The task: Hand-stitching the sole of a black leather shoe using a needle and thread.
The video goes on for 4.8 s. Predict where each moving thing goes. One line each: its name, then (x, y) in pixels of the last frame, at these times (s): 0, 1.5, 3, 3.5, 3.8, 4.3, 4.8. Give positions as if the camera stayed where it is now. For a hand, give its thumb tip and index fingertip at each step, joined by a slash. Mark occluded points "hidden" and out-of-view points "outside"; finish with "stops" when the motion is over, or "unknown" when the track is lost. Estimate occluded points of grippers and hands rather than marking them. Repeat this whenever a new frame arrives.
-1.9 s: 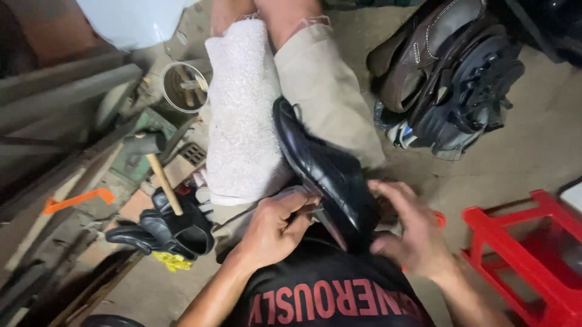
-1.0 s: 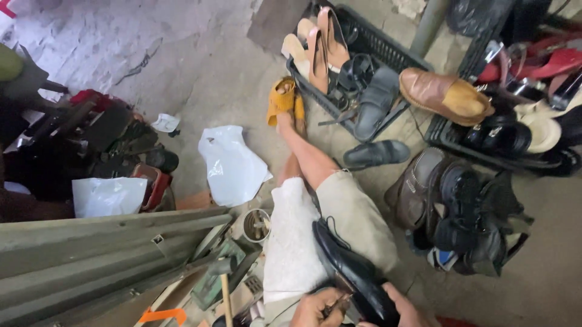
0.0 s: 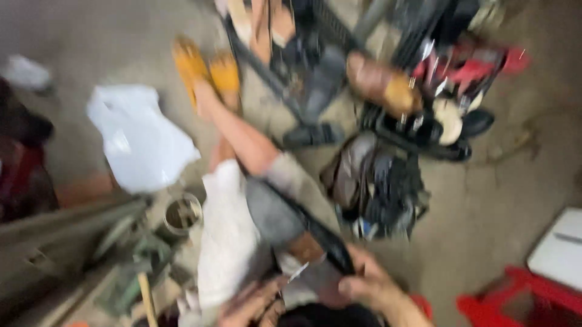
black leather lace-up shoe: (298, 234) (288, 250) (306, 258) (306, 260) (304, 259) (312, 265) (304, 263)
stitching awl with metal needle: (291, 277) (312, 286) (308, 272) (309, 274) (306, 274) hidden hidden
left hand: (276, 299)/(280, 273) (297, 316)/(311, 291) (295, 294)/(314, 273) (298, 287)/(314, 273) (304, 281)/(316, 276) (305, 296)/(315, 275) (284, 301)/(296, 275)
right hand: (341, 283)/(322, 249) (344, 311)/(320, 266) (326, 296)/(343, 288) (326, 297)/(340, 288) (323, 301)/(340, 289) (330, 322)/(332, 294) (353, 253)/(349, 247)

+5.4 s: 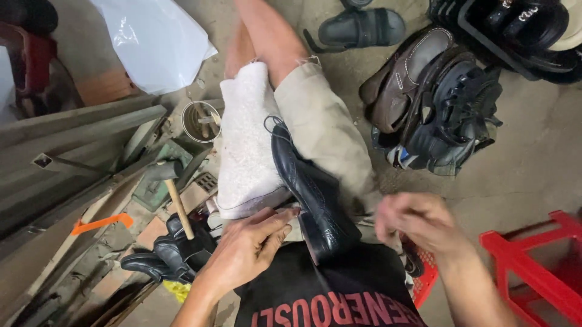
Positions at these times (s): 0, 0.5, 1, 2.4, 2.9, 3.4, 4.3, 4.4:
black leather lace-up shoe: (311, 195) (311, 194) (311, 198) (312, 198) (313, 198) (324, 199) (298, 181) (299, 177)
stitching awl with metal needle: (289, 216) (285, 220) (282, 225) (284, 227) (260, 241) (241, 244) (263, 226) (267, 221)
thin black thread: (259, 198) (254, 198) (252, 202) (255, 202) (257, 202) (265, 229) (281, 211) (285, 211)
left hand: (285, 232)/(296, 216) (282, 233)/(294, 218) (272, 243)/(286, 227) (295, 239)/(275, 235) (277, 257)/(258, 245) (258, 254)/(240, 248) (284, 235)/(276, 202) (283, 226)/(277, 232)
right hand: (385, 221)/(374, 222) (322, 215)/(314, 214) (349, 222)/(360, 227) (337, 231)/(332, 240) (334, 226)/(335, 235) (383, 226)/(368, 220) (292, 221)/(292, 214) (295, 227)/(296, 202)

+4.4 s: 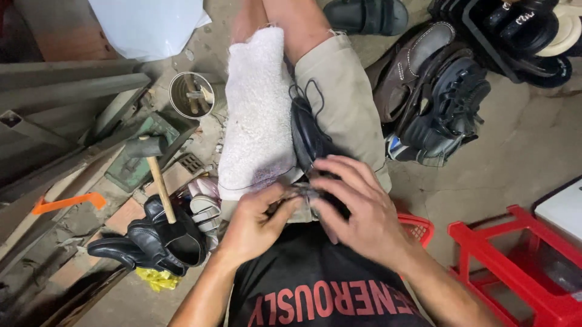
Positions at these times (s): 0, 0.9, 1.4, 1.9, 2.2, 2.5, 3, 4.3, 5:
black leather lace-up shoe: (315, 156) (331, 166) (332, 166) (332, 166) (332, 166) (332, 166) (317, 154) (329, 167) (329, 167)
stitching awl with metal needle: (280, 200) (270, 181) (299, 189) (308, 193) (302, 189) (313, 192) (289, 186) (255, 190) (303, 198)
thin black thread: (298, 191) (299, 179) (279, 174) (373, 180) (376, 159) (371, 156) (301, 174) (287, 167) (253, 171)
left hand: (297, 205)/(290, 212) (291, 179)/(281, 176) (301, 196)/(307, 183) (314, 196)/(315, 193) (313, 195)/(313, 189) (316, 192)/(317, 191) (300, 193)/(299, 192) (273, 197)/(277, 174) (313, 199)/(317, 193)
right hand: (313, 206)/(313, 181) (346, 213)/(366, 160) (381, 199)/(396, 215) (387, 188)/(406, 206) (397, 174)/(395, 163) (386, 172)/(380, 163) (316, 193)/(315, 181) (420, 186)/(419, 199) (372, 182)/(369, 195)

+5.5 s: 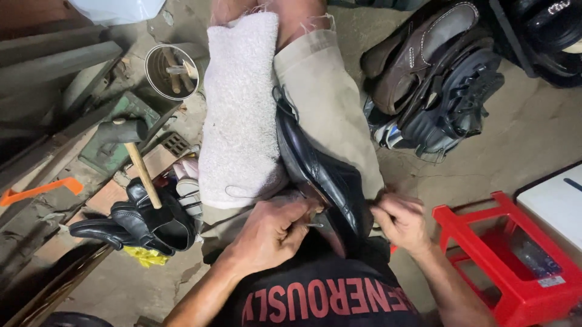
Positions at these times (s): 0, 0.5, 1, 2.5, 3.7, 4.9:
black leather lace-up shoe: (324, 177) (324, 177) (310, 266) (298, 195) (324, 220) (336, 207)
stitching awl with metal needle: (302, 223) (304, 219) outside (315, 300) (292, 254) (315, 238)
left hand: (301, 222)/(318, 211) (305, 223)/(305, 227) outside (299, 326)/(316, 305) (276, 279)/(294, 248) (306, 249)/(329, 232)
right hand: (372, 207)/(384, 218) (383, 210)/(375, 199) outside/(378, 278) (382, 234)/(355, 196) (330, 286)/(323, 251) (352, 275)/(342, 239)

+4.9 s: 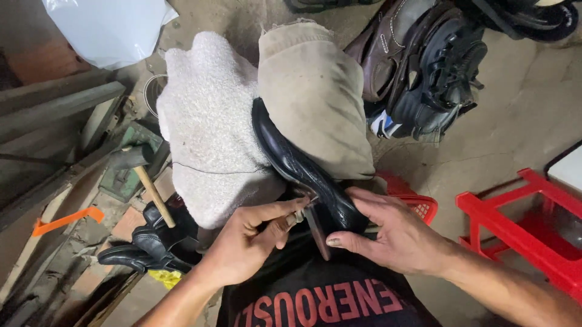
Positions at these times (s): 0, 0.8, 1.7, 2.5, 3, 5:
black leather lace-up shoe: (309, 177) (256, 198) (307, 202) (290, 198) (285, 190) hidden
stitching awl with metal needle: (296, 213) (208, 204) (273, 227) (268, 227) (261, 238) hidden
thin black thread: (223, 171) (223, 171) (223, 171) (223, 171) (211, 162) hidden
left hand: (289, 223)/(310, 205) (208, 221)/(218, 194) (277, 243)/(283, 214) (263, 235)/(269, 233) (256, 245)/(265, 230) unknown
right hand: (332, 239)/(322, 210) (436, 145)/(467, 103) (312, 270)/(345, 218) (392, 264)/(383, 259) (322, 229)/(314, 229) unknown

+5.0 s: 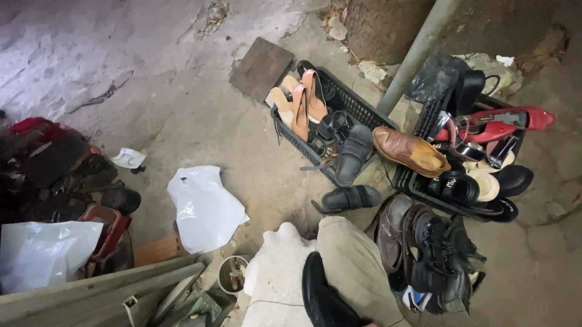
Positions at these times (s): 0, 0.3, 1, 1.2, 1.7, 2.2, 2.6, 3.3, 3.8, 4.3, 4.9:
black leather lace-up shoe: hidden outside (325, 318) (323, 320) (327, 316) (341, 315) (346, 319) (346, 320) (338, 319) stops
thin black thread: hidden hidden outside outside outside (277, 311) (280, 310) outside outside outside outside

